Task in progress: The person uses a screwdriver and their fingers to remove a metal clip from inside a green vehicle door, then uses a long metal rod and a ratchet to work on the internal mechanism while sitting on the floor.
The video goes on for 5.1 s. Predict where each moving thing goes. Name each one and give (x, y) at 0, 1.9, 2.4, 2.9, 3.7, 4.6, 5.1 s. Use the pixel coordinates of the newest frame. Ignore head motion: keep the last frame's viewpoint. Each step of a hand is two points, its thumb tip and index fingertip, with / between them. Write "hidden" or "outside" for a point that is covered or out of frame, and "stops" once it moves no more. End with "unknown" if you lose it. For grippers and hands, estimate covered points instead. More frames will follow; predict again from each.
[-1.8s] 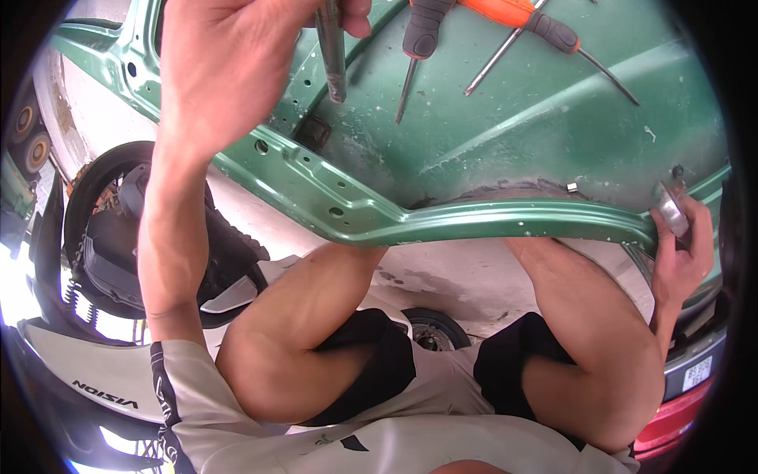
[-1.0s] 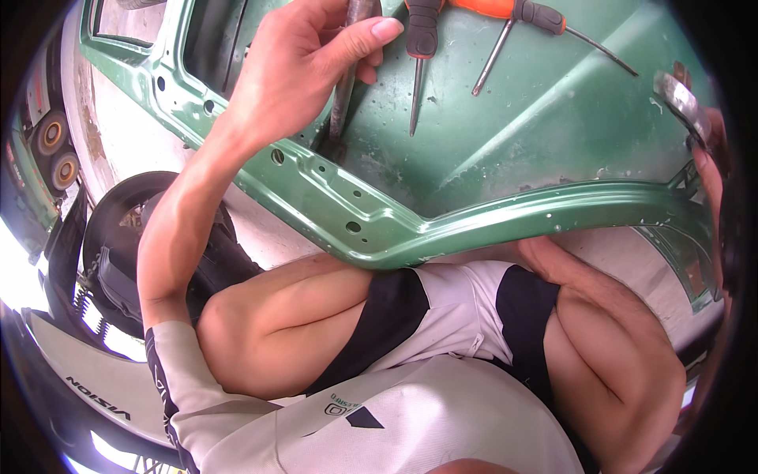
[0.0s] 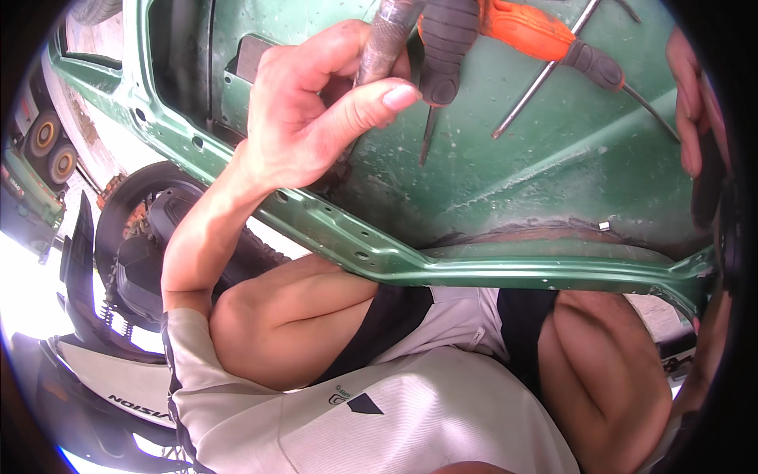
long metal rod with socket end: (374, 71) (369, 82) (366, 79) (367, 83) (375, 81) (369, 87) (368, 91)
left hand: (399, 90)/(393, 79) (387, 88)/(384, 77) (383, 91)/(381, 76) (386, 100)/(383, 87) (387, 101)/(383, 94) (387, 115)/(383, 98) (394, 115)/(389, 99)

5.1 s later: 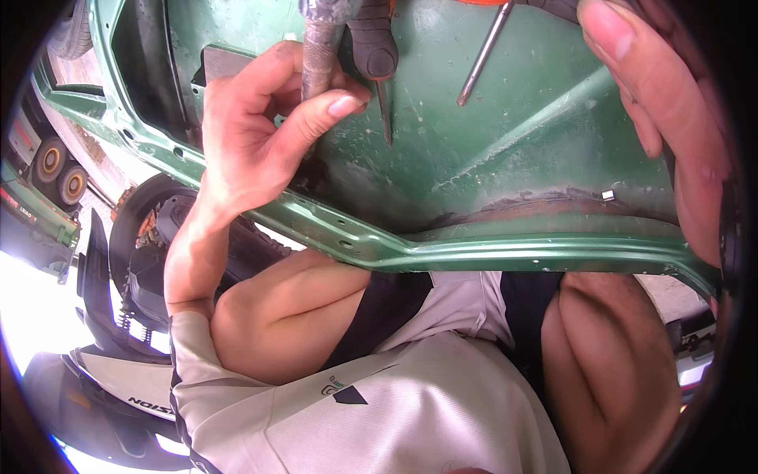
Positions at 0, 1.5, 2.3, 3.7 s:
long metal rod with socket end: (316, 81) (160, 128) (157, 154) outside
chrome ratchet with red handle: hidden (476, 108) (534, 123) (578, 104)
left hand: (345, 100)/(342, 84) (68, 164)/(101, 116) (87, 224)/(115, 168) outside
right hand: (614, 92)/(581, 26) (549, 115)/(494, 70) (606, 136)/(577, 104) (646, 96)/(624, 68)

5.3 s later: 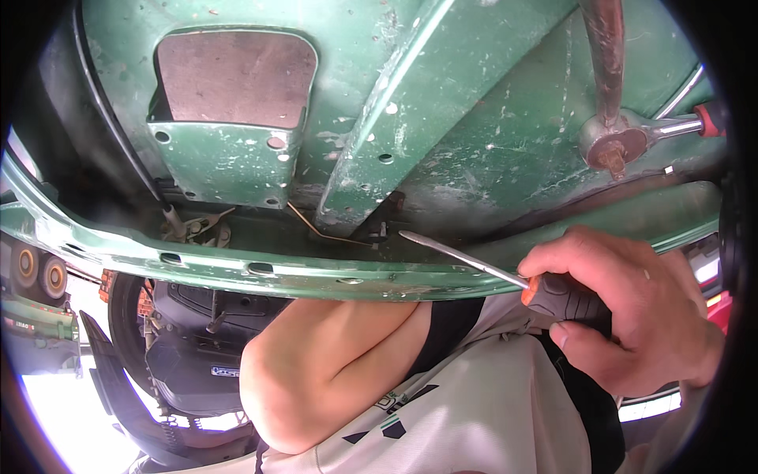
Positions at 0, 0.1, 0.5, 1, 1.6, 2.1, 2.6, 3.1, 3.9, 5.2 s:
long metal rod with socket end: (604, 41) (600, 42) (602, 73) (379, 84) (379, 84) (379, 84) (379, 84) (379, 84) (379, 84) hidden
orange and gray screwdriver: (539, 290) (526, 282) (463, 269) (478, 285) (469, 282) (496, 255) (488, 268) (473, 282) (586, 261) hidden
small rusty metal clip: hidden hidden hidden hidden hidden hidden (399, 191) (399, 191) (399, 191) (413, 170)
left hand: (443, 340)/(476, 301) (433, 338)/(470, 299) (404, 336)/(453, 294) (416, 346)/(469, 304) (417, 338)/(470, 303) (433, 328)/(484, 293) (458, 329)/(499, 296) (439, 346)/(475, 322) (436, 356)/(476, 324) (442, 342)/(471, 324)
right hand: (568, 323)/(535, 252) (561, 333)/(521, 259) (500, 319)/(449, 235) (495, 341)/(467, 252) (493, 327)/(456, 271) (538, 305)/(505, 276) (527, 303)/(491, 274) (491, 317)/(462, 265) (599, 312)/(584, 248) (494, 197)/(483, 184)

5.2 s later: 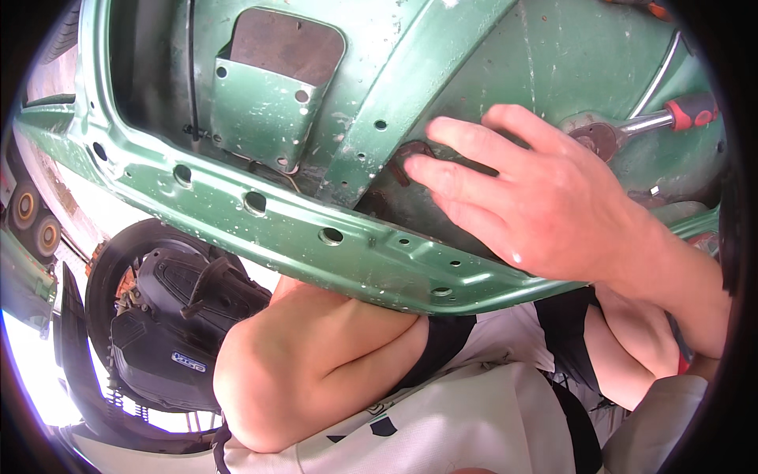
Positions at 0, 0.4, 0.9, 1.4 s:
small rusty metal clip: (409, 158) (402, 182) hidden hidden
left hand: (419, 339)/(451, 310) (425, 321)/(459, 285) (426, 308)/(454, 271) (429, 311)/(456, 275)
right hand: (479, 198)/(469, 181) (468, 227)/(446, 202) (476, 199)/(426, 183) (432, 183)/(396, 155)

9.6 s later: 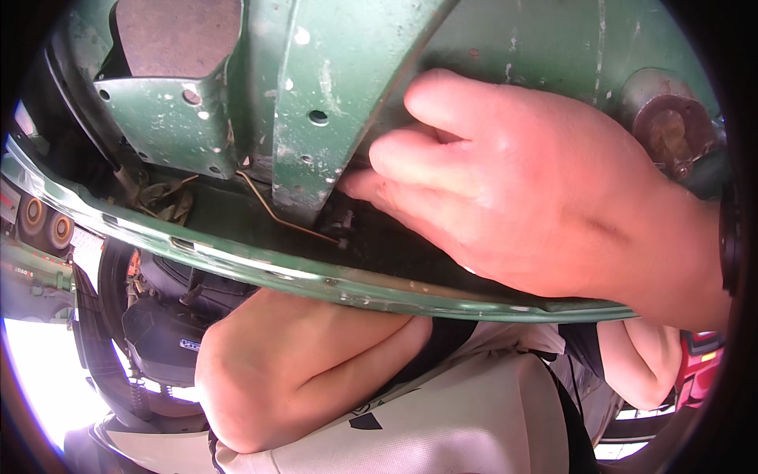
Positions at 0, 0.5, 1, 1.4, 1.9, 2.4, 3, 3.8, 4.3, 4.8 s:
small rusty metal clip: hidden (380, 193) (380, 193) hidden hidden hidden (359, 190) (370, 181) hidden hidden
right hand: (440, 183)/(376, 151) (455, 218)/(417, 178) (471, 240)/(485, 215) (469, 236)/(475, 208) (423, 237)/(406, 216) (407, 207)/(398, 195) (410, 205)/(407, 209) (410, 199)/(401, 172) (413, 213)/(381, 193) (445, 235)/(461, 217)

